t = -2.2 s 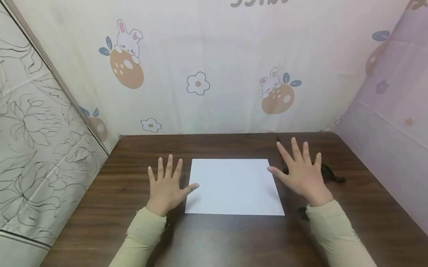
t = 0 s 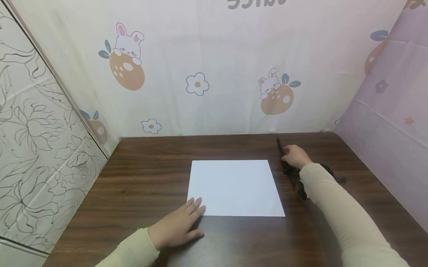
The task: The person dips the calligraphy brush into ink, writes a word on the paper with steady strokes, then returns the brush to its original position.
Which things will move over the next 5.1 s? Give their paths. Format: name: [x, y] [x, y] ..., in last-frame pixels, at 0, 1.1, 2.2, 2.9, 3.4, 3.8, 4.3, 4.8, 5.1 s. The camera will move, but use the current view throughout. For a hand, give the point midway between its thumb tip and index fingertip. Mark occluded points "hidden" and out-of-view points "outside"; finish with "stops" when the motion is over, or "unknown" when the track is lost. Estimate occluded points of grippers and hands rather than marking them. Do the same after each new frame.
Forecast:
dark calligraphy brush: [286, 160] [290, 151] [317, 125] [345, 133] [343, 139] [340, 139] [339, 139] [339, 135] [340, 132]
right hand: [292, 153] [298, 140] [324, 124] [351, 136] [350, 141] [345, 141] [346, 141] [343, 138] [346, 134]

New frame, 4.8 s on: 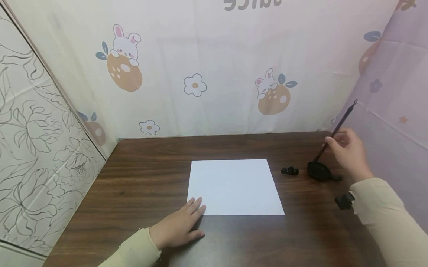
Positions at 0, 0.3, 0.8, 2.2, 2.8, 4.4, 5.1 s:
dark calligraphy brush: [334, 134] [335, 131] [323, 122] [243, 125] [222, 130] [201, 142] [199, 147]
right hand: [338, 137] [341, 132] [327, 123] [247, 127] [225, 132] [204, 144] [202, 148]

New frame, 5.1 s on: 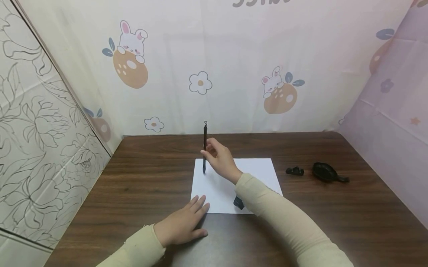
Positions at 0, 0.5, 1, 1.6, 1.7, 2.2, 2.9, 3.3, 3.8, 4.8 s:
dark calligraphy brush: [205, 148] [204, 150] [204, 153] [204, 153] [205, 149] [210, 138] [209, 144] [211, 146] [211, 148] [213, 150]
right hand: [208, 149] [208, 152] [207, 154] [207, 154] [208, 152] [214, 142] [213, 145] [214, 147] [215, 150] [217, 152]

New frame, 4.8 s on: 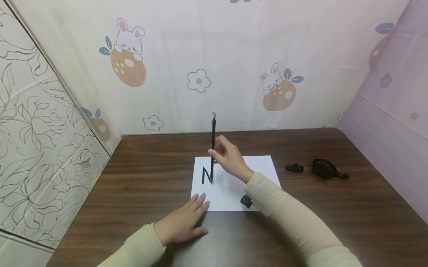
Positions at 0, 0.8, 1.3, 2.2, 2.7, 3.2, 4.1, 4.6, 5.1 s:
dark calligraphy brush: [213, 148] [214, 145] [214, 143] [215, 139] [216, 138] [218, 136] [218, 142] [220, 146] [222, 148]
right hand: [216, 150] [218, 147] [217, 145] [219, 140] [219, 138] [222, 137] [221, 143] [224, 147] [226, 150]

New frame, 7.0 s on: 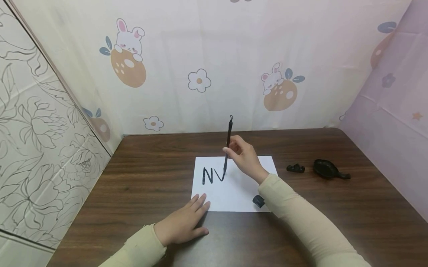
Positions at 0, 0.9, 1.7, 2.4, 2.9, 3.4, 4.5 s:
dark calligraphy brush: [228, 145] [231, 141] [230, 143] [230, 146] [231, 147] [231, 149] [237, 145]
right hand: [231, 147] [235, 142] [234, 145] [233, 148] [234, 149] [235, 152] [240, 149]

